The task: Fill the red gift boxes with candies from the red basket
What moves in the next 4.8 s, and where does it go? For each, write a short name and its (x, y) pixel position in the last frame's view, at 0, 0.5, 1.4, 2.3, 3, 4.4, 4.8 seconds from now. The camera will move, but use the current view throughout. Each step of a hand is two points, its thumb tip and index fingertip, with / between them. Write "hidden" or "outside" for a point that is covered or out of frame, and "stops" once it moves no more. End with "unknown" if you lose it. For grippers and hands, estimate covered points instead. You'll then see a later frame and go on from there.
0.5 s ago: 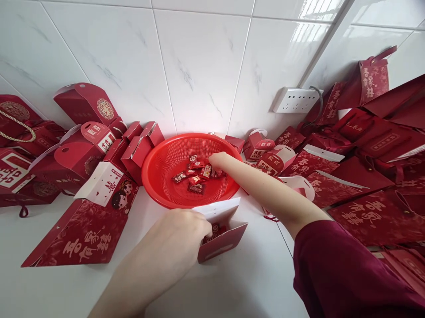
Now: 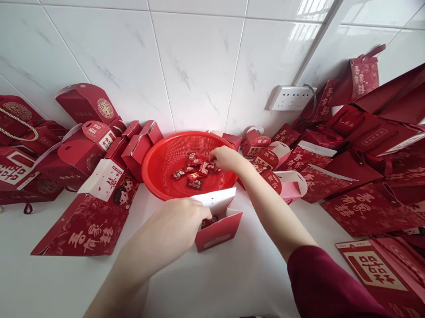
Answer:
red gift box with window cutout: (216, 224) (222, 226) (223, 233) (223, 233) (228, 225) (220, 228) (229, 249)
dark red patterned candy packet: (214, 166) (223, 169) (225, 181) (246, 192) (226, 222) (217, 230) (217, 247)
left hand: (202, 222)/(203, 239) (201, 213)/(216, 222) (215, 187)/(218, 181) (220, 209)/(213, 203) (212, 210)/(198, 227) (207, 216)/(187, 239) unknown
right hand: (216, 162)/(212, 162) (235, 168)/(226, 166) (228, 177)/(233, 181) (247, 189)/(245, 183) (249, 292)/(250, 298) (247, 227)/(250, 238) (285, 294)/(270, 286)

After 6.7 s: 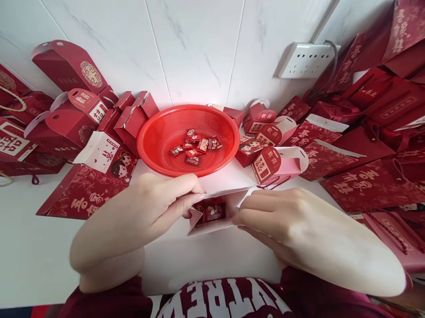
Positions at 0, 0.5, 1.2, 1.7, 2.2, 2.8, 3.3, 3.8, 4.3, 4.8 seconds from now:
red gift box with window cutout: (214, 212) (221, 207) (209, 190) (213, 191) (214, 195) (211, 206) (99, 191) (127, 168) (128, 163) (122, 149)
dark red patterned candy packet: (214, 212) (225, 207) hidden hidden hidden hidden hidden hidden hidden hidden
left hand: (198, 195)/(192, 209) (179, 200)/(187, 202) (206, 179)/(198, 184) (203, 190)/(184, 184) (201, 188)/(211, 177) (197, 198)/(193, 208) (69, 209)/(70, 221) (112, 164)/(110, 168) (117, 157)/(106, 160) (190, 165)/(187, 154)
right hand: (248, 219)/(255, 236) (266, 203)/(254, 167) (235, 175)/(237, 179) (231, 184)/(228, 183) (237, 186)/(224, 170) (230, 199)/(218, 189) (230, 193)/(220, 191) (227, 195)/(218, 192) (226, 196)/(217, 196) (229, 192)/(218, 192)

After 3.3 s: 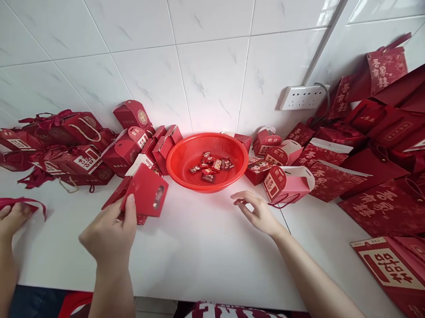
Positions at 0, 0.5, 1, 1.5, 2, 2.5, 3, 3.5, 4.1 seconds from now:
red gift box with window cutout: (146, 192) (161, 179) (162, 175) (160, 164) stops
red gift box with rounded flaps and cord handles: (288, 185) (288, 185) (288, 185) (288, 185) (288, 185) (288, 185) (287, 176) (260, 194) (248, 203)
left hand: (131, 201)/(128, 210) (153, 175)/(150, 178) (156, 170)/(148, 172) (208, 177)/(205, 169) (243, 218)/(249, 201) (241, 216)/(247, 199) (241, 215)/(247, 198) (247, 210)/(262, 198) (227, 211)/(231, 216)
right hand: (240, 203)/(232, 201) (239, 206)/(230, 203) (238, 207)/(230, 207) (240, 203)/(231, 202) (321, 149)/(313, 144) (278, 147)/(269, 148) (285, 165)/(279, 162) (260, 176)/(266, 185) (264, 190)/(254, 183)

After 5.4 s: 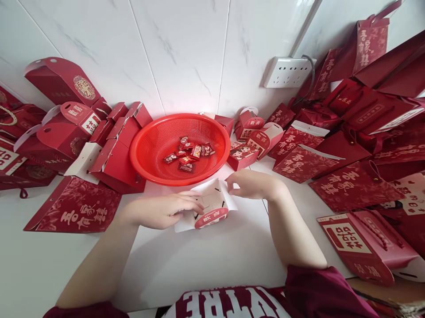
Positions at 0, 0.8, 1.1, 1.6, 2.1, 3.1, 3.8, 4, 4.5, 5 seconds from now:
red gift box with rounded flaps and cord handles: (210, 206) (208, 213) (212, 207) (216, 213) (221, 217) (211, 219) (222, 208) (218, 216) (221, 213) (220, 221)
dark red candy packet with gold emblem: (207, 150) (207, 150) (207, 150) (207, 150) (207, 150) (207, 150) (205, 152) (205, 149) (213, 166) (213, 213)
left hand: (181, 212)/(207, 217) (188, 229)/(206, 226) (184, 235)/(201, 234) (210, 231)/(221, 221) (214, 223)/(214, 230) (185, 209)/(192, 217) (209, 225)/(214, 210) (209, 229)/(210, 217) (198, 204)/(198, 212) (198, 206)/(200, 215)
right hand: (231, 191)/(235, 196) (220, 188)/(226, 197) (216, 184)/(222, 191) (214, 195)/(212, 198) (217, 202)/(206, 202) (198, 155)/(194, 147) (197, 146)/(198, 144) (200, 139)/(198, 139) (220, 179)/(214, 168) (221, 192)/(210, 192)

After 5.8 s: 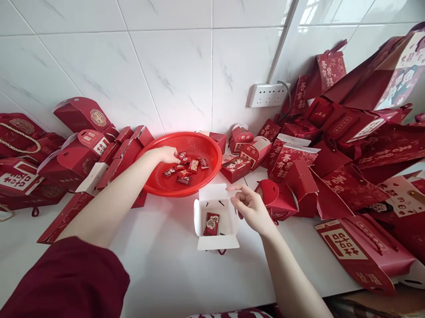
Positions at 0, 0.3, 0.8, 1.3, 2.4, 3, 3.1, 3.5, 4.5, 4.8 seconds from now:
red candy packet with round emblem: hidden hidden (185, 162) (185, 157) (221, 222) stops
small bright red candy packet: hidden hidden hidden hidden hidden hidden hidden (177, 168) (181, 132) (209, 192)
left hand: (180, 159)/(178, 156) (183, 163)/(183, 160) (189, 161)/(189, 159) (191, 159)/(185, 157) (211, 210)/(219, 204) (180, 164)/(178, 162) (181, 167)/(178, 166) (182, 169)/(180, 168) (178, 142)/(181, 143) (200, 192)/(201, 197)
right hand: (232, 198)/(228, 191) (232, 199)/(226, 194) (232, 199)/(224, 197) (231, 200)/(225, 196) (232, 200)/(225, 197) (229, 201)/(222, 201) stops

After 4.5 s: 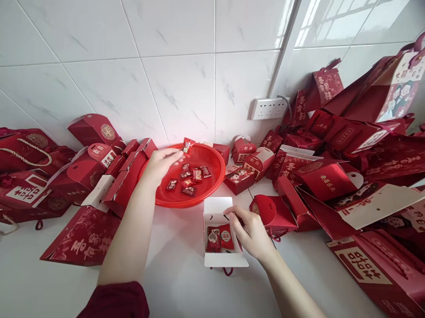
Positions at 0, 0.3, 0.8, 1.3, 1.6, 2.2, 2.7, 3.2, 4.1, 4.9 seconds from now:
red gift box with rounded flaps and cord handles: (222, 233) (224, 234) (224, 235) (222, 234) (222, 237) (230, 251) (221, 245) (222, 244) (226, 244) (224, 236)
dark red candy packet with gold emblem: (213, 238) (213, 238) (213, 238) (213, 238) (213, 238) (222, 249) (224, 258) (224, 257) (226, 258) (223, 253)
small bright red candy packet: (187, 146) (216, 207) (222, 235) (217, 232) (217, 232) (215, 240) (213, 253) (213, 250) hidden hidden
left hand: (185, 156)/(187, 156) (207, 207)/(208, 212) (211, 226)/(205, 243) (210, 243)/(219, 230) (204, 252)/(219, 232) (209, 275)/(225, 261) (194, 218)/(199, 211) (202, 249)/(203, 232) (205, 265)/(221, 263) (204, 256)/(214, 247)
right hand: (233, 216)/(226, 218) (233, 215)/(227, 217) (238, 214)/(231, 216) (245, 212)/(236, 214) (245, 215)/(237, 215) (243, 218)/(238, 218) (241, 214)/(232, 214) (249, 231)/(244, 231) (247, 222)/(232, 214) (246, 221)/(234, 207)

